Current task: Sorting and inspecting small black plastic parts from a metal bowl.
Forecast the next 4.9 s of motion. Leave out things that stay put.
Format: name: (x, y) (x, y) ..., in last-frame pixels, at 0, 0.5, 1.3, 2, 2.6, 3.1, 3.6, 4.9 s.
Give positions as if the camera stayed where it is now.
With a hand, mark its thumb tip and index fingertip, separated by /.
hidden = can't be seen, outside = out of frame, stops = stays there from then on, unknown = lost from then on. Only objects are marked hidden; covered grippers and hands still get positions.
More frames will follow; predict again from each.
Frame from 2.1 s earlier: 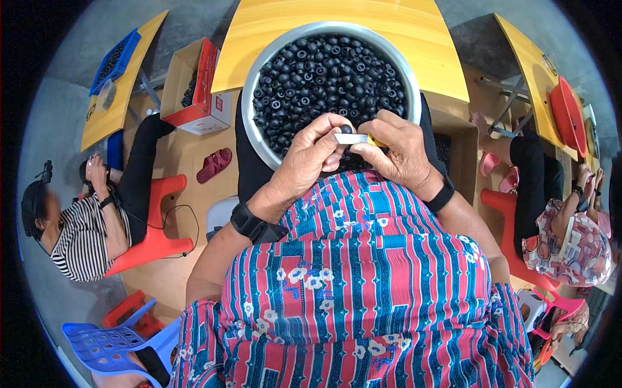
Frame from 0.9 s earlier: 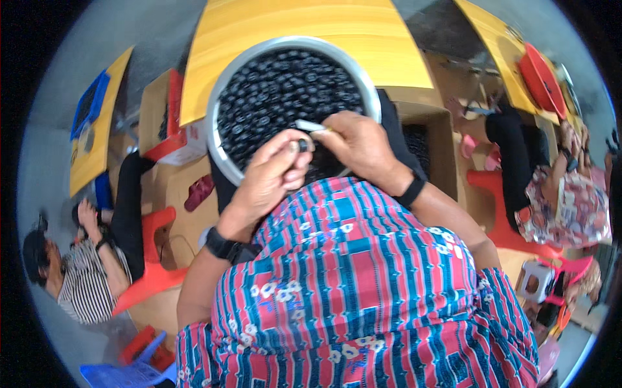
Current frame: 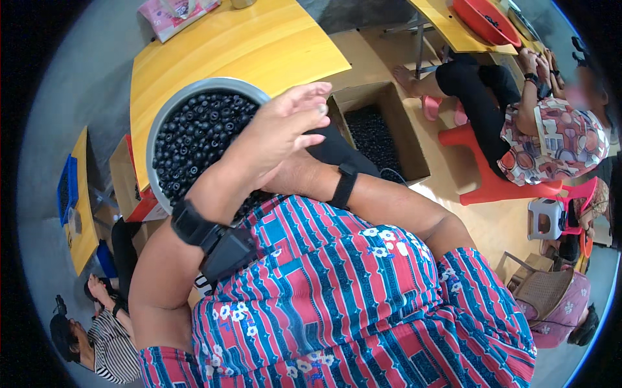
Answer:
small knife with yellow handle: (254, 135) (256, 123) (260, 134) (260, 160) (256, 161) (255, 172) stops
left hand: (322, 104)/(325, 92) (241, 191)/(245, 178) (237, 175)/(242, 167) (236, 175)/(254, 169) (227, 174)/(241, 169) (225, 178)/(241, 170) stops
right hand: (242, 178)/(243, 170) (260, 133)/(261, 133) (257, 155)/(255, 145) (254, 179)/(245, 163) (256, 174)/(258, 162) (253, 182)/(256, 169) stops

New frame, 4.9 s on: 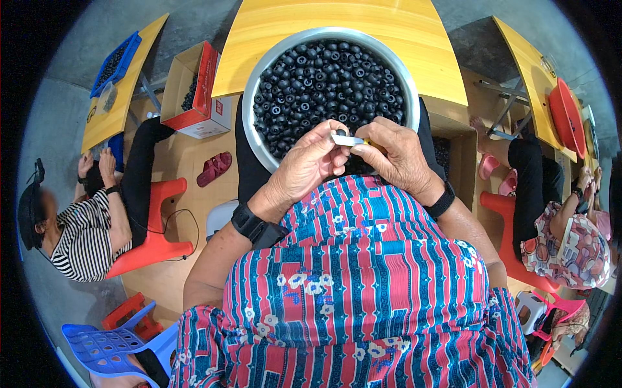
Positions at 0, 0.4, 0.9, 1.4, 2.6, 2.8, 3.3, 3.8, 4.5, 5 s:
small knife with yellow handle: (359, 142) (358, 142) (359, 122) (364, 135) (400, 134) (403, 133) (417, 120) (420, 115) (404, 122) (372, 136)
left hand: (332, 133)/(347, 134) (334, 135)/(346, 135) (330, 132)/(341, 137) (336, 133)/(352, 131) (354, 119)/(369, 100) (358, 114)/(371, 100) (360, 121)/(370, 104) (362, 125)/(368, 108) (368, 122)/(369, 109) (338, 127)/(358, 136)
right hand: (355, 151)/(360, 140) (355, 151)/(361, 142) (363, 128)/(366, 127) (351, 144)/(348, 125) (377, 132)/(385, 126) (379, 129)/(386, 123) (397, 115)/(396, 113) (400, 112)/(398, 111) (384, 120)/(384, 114) (353, 149)/(351, 129)

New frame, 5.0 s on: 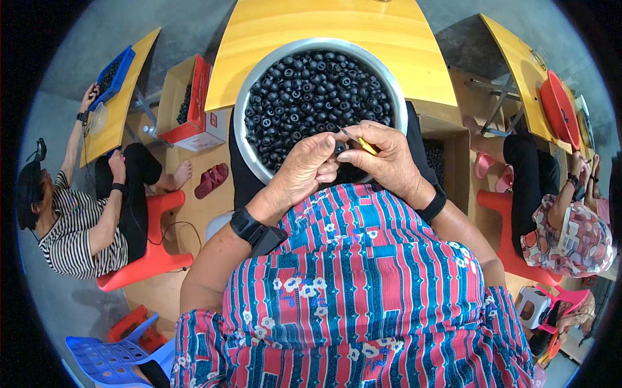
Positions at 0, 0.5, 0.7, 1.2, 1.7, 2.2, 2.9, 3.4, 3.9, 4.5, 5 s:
small knife with yellow handle: (362, 143) (363, 142) (361, 145) (357, 141) (350, 152) (348, 153) (349, 154) (360, 123) (355, 145) (351, 155) (353, 147)
left hand: (328, 136)/(348, 143) (335, 145)/(346, 147) (334, 146)/(347, 149) (323, 138)/(336, 143) (324, 140)/(337, 147) (327, 143)/(337, 153) (328, 146)/(340, 153) (326, 143)/(338, 152) (325, 140)/(342, 136) stops
right hand: (343, 157)/(341, 137) (345, 155)/(342, 136) (344, 159)/(340, 140) (350, 153)/(352, 141) (345, 163)/(352, 151) (345, 163)/(351, 153) (344, 165)/(350, 154) (357, 136)/(360, 134) (343, 153)/(337, 133) stops

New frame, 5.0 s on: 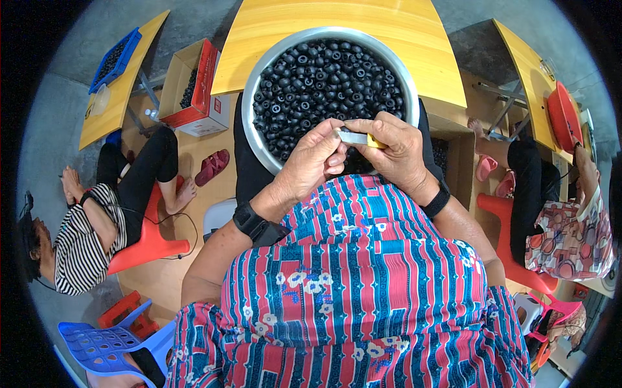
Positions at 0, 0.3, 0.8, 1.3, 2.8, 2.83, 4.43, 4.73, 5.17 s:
small knife with yellow handle: (364, 140) (361, 140) (362, 142) (362, 122) (361, 142) (361, 142) (368, 132) stops
right hand: (358, 144)/(353, 126) (356, 148)/(361, 136) (357, 152)/(362, 138) (365, 130)/(369, 127) (357, 150)/(362, 142) (357, 150)/(362, 142) (354, 143)/(351, 126) (353, 146)/(349, 127) (352, 148)/(349, 128)

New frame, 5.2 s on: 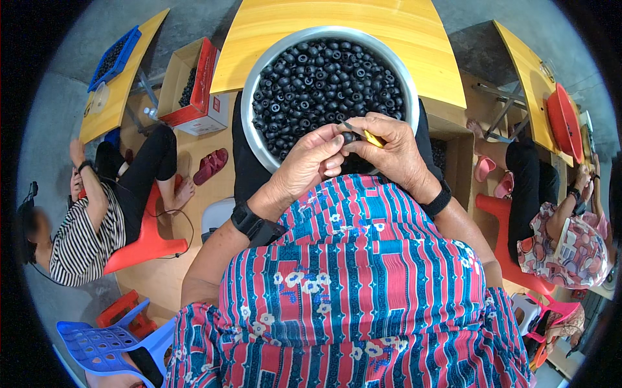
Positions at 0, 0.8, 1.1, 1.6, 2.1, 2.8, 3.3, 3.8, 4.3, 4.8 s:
small knife with yellow handle: (364, 134) (357, 146) (357, 144) (358, 141) (363, 117) (368, 132) (405, 118) (404, 117) (403, 122) (379, 130)
left hand: (338, 135)/(354, 133) (330, 127)/(343, 135) (331, 130)/(345, 136) (332, 128)/(344, 135) (329, 132)/(342, 136) (343, 139)/(356, 140) (336, 135)/(345, 138) (351, 171)/(356, 158) (364, 167)/(362, 158) (333, 125)/(348, 132)
right hand: (350, 147)/(347, 127) (352, 156)/(359, 145) (352, 153)/(359, 141) (353, 152)/(358, 139) (359, 130)/(366, 127) (350, 143)/(351, 135) (385, 115)/(383, 111) (383, 116)/(381, 112) (381, 120)/(380, 117) (357, 142)/(356, 121)

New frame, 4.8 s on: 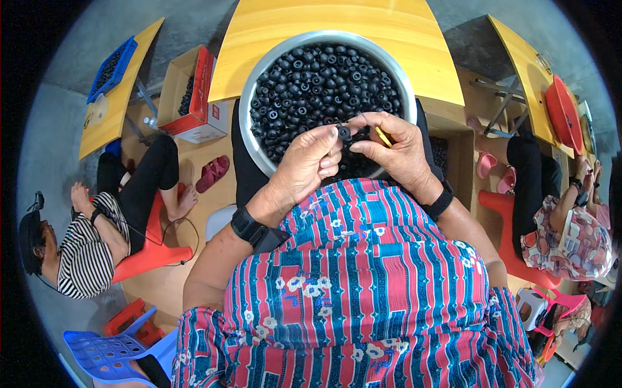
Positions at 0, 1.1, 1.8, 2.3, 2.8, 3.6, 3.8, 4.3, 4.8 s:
small knife with yellow handle: (378, 132) (357, 143) (355, 142) (356, 141) (360, 123) (350, 151) (349, 152) (374, 125) (381, 119)
small round black plastic part: (344, 133) (328, 133) (336, 134) (337, 135) (334, 138) (331, 134) (331, 134) (316, 133) hidden
left hand: (332, 129)/(348, 135) (319, 125)/(333, 137) (329, 131)/(342, 138) (329, 131)/(344, 138) (328, 132)/(339, 142) (327, 134)/(340, 133) (324, 129)/(337, 131) (303, 119)/(324, 124) (320, 129)/(323, 118)
right hand: (356, 146)/(355, 125) (354, 153)/(359, 145) (351, 151)/(358, 143) (352, 150)/(360, 143) (364, 129)/(366, 130) (348, 160)/(336, 127) (348, 162)/(334, 130) (362, 137)/(360, 110) (368, 126)/(369, 107)

